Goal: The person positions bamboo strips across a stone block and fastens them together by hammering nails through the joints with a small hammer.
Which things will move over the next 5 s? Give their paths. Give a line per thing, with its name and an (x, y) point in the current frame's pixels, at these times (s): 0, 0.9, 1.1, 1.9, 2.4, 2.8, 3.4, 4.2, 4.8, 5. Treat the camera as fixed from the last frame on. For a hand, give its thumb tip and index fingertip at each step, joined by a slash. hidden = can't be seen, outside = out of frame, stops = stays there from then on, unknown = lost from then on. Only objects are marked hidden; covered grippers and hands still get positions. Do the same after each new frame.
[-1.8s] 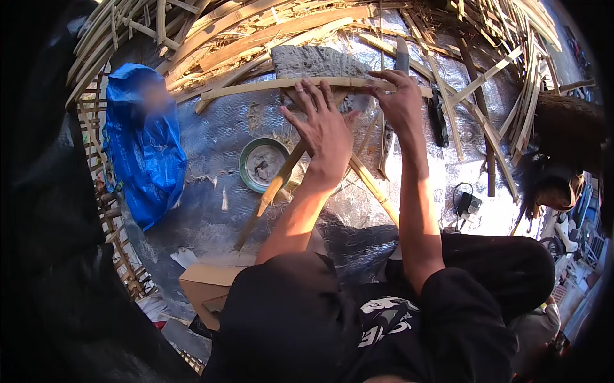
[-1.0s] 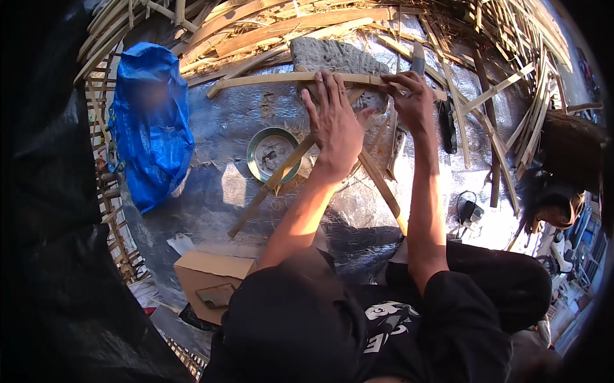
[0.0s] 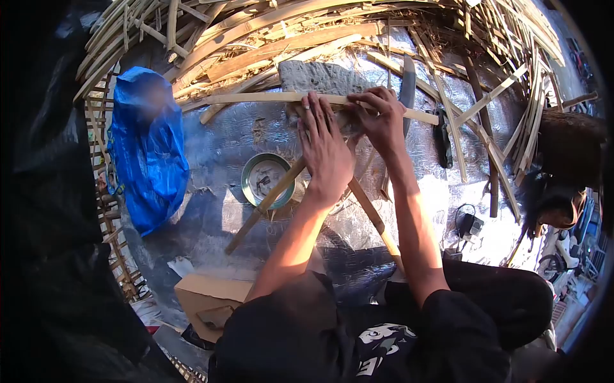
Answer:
tan bamboo slat: (289, 178) (289, 178) (289, 178) (289, 178) (275, 196) (272, 194) (284, 188) stops
left hand: (358, 132)/(320, 97) (361, 130)/(321, 98) (360, 129)/(322, 98) (356, 136)/(322, 97) (332, 137)/(303, 147) (326, 134)/(321, 158) (359, 131)/(327, 99) (344, 125)/(325, 96) (338, 120)/(323, 93) (338, 121)/(324, 97)
right hand: (352, 108)/(351, 99) (349, 104)/(348, 97) (349, 104)/(348, 95) (342, 102)/(335, 92) (341, 103)/(334, 94) (337, 103)/(334, 94) (341, 101)/(337, 94) (372, 107)/(372, 99) stops

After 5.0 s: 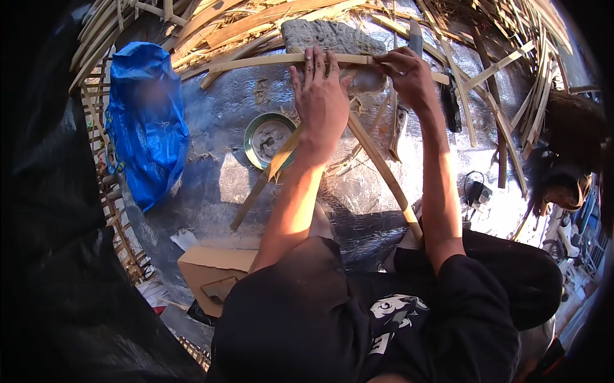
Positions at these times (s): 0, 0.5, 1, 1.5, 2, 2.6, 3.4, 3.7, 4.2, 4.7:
long pale bamboo strip: (331, 57) (331, 59) (327, 59) (340, 59) (318, 57) (326, 59) (322, 59) (330, 59) stops
small black claw hammer: (452, 106) (452, 106) (452, 106) (449, 100) (486, 94) (242, 141) (335, 55) (387, 56) (382, 52) (381, 52)
left hand: (344, 76)/(330, 52) (344, 74)/(332, 53) (342, 80)/(330, 56) (337, 83)/(348, 53) (349, 82)/(345, 52) (360, 78)/(347, 54) (356, 85)/(339, 63) (357, 78)/(347, 55) (357, 70)/(344, 54) (348, 58)/(345, 54)
right hand: (379, 66)/(376, 57) (374, 60)/(370, 48) (359, 72)/(355, 56) (438, 108)/(463, 104) (489, 82)/(483, 78) (253, 130)/(252, 128) (312, 69)/(322, 62) (369, 61)/(376, 62) (366, 56)/(376, 55) (365, 56)/(376, 56)

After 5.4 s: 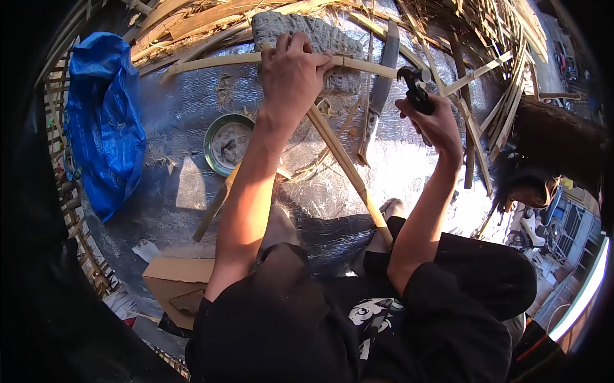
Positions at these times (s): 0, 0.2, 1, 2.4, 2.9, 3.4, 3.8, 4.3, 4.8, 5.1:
long pale bamboo strip: (302, 57) (299, 58) (302, 59) (293, 51) (295, 59) (317, 59) (308, 58) (308, 58) (304, 58) (300, 55)
small black claw hammer: (418, 96) (416, 111) (411, 132) (284, 84) (380, 89) (428, 98) (412, 106) (408, 75) (365, 58) (359, 55)
large machete knife: (379, 96) (379, 96) (379, 96) (220, 95) (119, 195) (132, 208) stops
left hand: (333, 63)/(326, 58) (332, 62)/(325, 59) (332, 66)/(324, 60) (294, 71)/(282, 66) (332, 79)/(327, 59) (330, 77)/(329, 59) (330, 76)/(329, 58) (333, 76)/(334, 56) (319, 82)/(334, 60) (323, 83)/(334, 60)
right hand: (395, 106)/(403, 112) (395, 116)/(411, 129) (384, 131)/(394, 141) (238, 142)/(256, 126) (138, 211)/(138, 206) (401, 83)/(399, 100) (396, 102)/(402, 110) (384, 68)/(387, 65) (345, 57)/(350, 53) (337, 63)/(348, 53)

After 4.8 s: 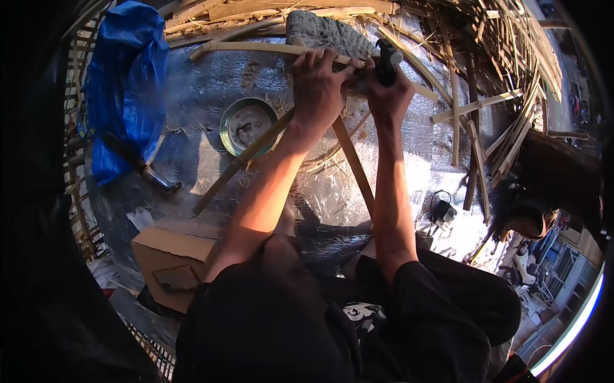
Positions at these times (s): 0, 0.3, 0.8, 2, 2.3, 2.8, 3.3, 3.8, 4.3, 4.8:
long pale bamboo strip: (331, 56) (328, 54) (328, 55) (320, 51) (315, 51) (333, 57) stops
large machete knife: (139, 165) (139, 165) (139, 165) (121, 190) (110, 230) (126, 242) (126, 242) (126, 242) (126, 242) hidden
left hand: (341, 81)/(358, 63) (345, 83)/(357, 63) (351, 82)/(354, 69) (135, 196)/(135, 206) (116, 266)/(111, 263) (182, 123)/(179, 106) (352, 86)/(360, 63) (356, 65)/(361, 58) (357, 67)/(359, 60) (358, 70)/(359, 63)
right hand: (368, 62)/(373, 60) (360, 67)/(371, 60) (363, 67)/(373, 59) (365, 64)/(373, 54) (363, 63)/(372, 52) (367, 64)/(373, 60) (368, 66)/(373, 59) (367, 69)/(374, 66) (360, 74)/(370, 62) (369, 67)/(372, 62)

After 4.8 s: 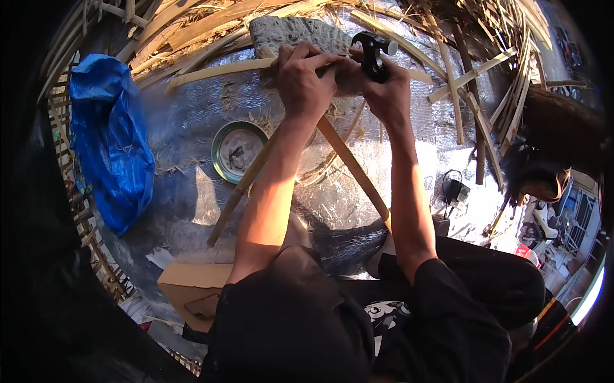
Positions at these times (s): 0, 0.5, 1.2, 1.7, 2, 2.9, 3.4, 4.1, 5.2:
long pale bamboo strip: (307, 62) (308, 63) (309, 62) (324, 59) (325, 60) (305, 62) (304, 64) (308, 64) (302, 64)
small black claw hammer: (373, 59) (371, 54) (372, 57) (376, 50) (371, 49) (379, 70) (367, 81) (369, 74) (394, 72)
right hand: (349, 64)/(352, 56) (344, 58)/(346, 58) (345, 59)/(347, 57) (353, 56)/(366, 59) (349, 59)/(364, 56) (361, 76)/(382, 62) (357, 84)/(371, 72) (360, 85)/(371, 75) (372, 75)/(388, 71)

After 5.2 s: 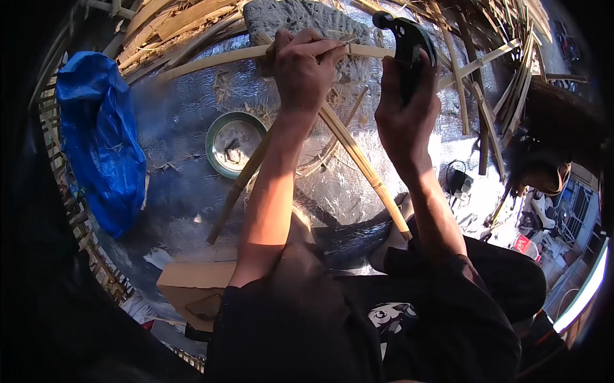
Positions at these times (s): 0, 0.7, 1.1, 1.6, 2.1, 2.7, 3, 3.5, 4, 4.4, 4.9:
small black claw hammer: (409, 59) (390, 55) (413, 61) (366, 66) (388, 63) (373, 47) (374, 45) (373, 44) (369, 43) (366, 41) (389, 42)
tan bamboo slat: (351, 146) (351, 146) (351, 146) (351, 146) (351, 146) (347, 137) (346, 132) (344, 129) (344, 131) (351, 135) (351, 135)
left hand: (343, 54)/(337, 46) (342, 52)/(338, 41) (342, 53)/(337, 46) (342, 52)/(337, 44) (328, 54)/(332, 42) (326, 55)/(333, 44) (324, 55)/(329, 44) (311, 80)/(260, 70) (316, 86)/(304, 96) (326, 81)/(288, 64) (370, 99)/(319, 38)
right hand: (384, 61)/(402, 58) (380, 65)/(400, 49) (384, 66)/(408, 49) (363, 73)/(382, 62) (373, 67)/(382, 63) (356, 55)/(370, 55) (354, 52)/(370, 56) (355, 51)/(370, 55) (353, 50)/(365, 52) (352, 51)/(364, 49) (366, 52)/(375, 53)

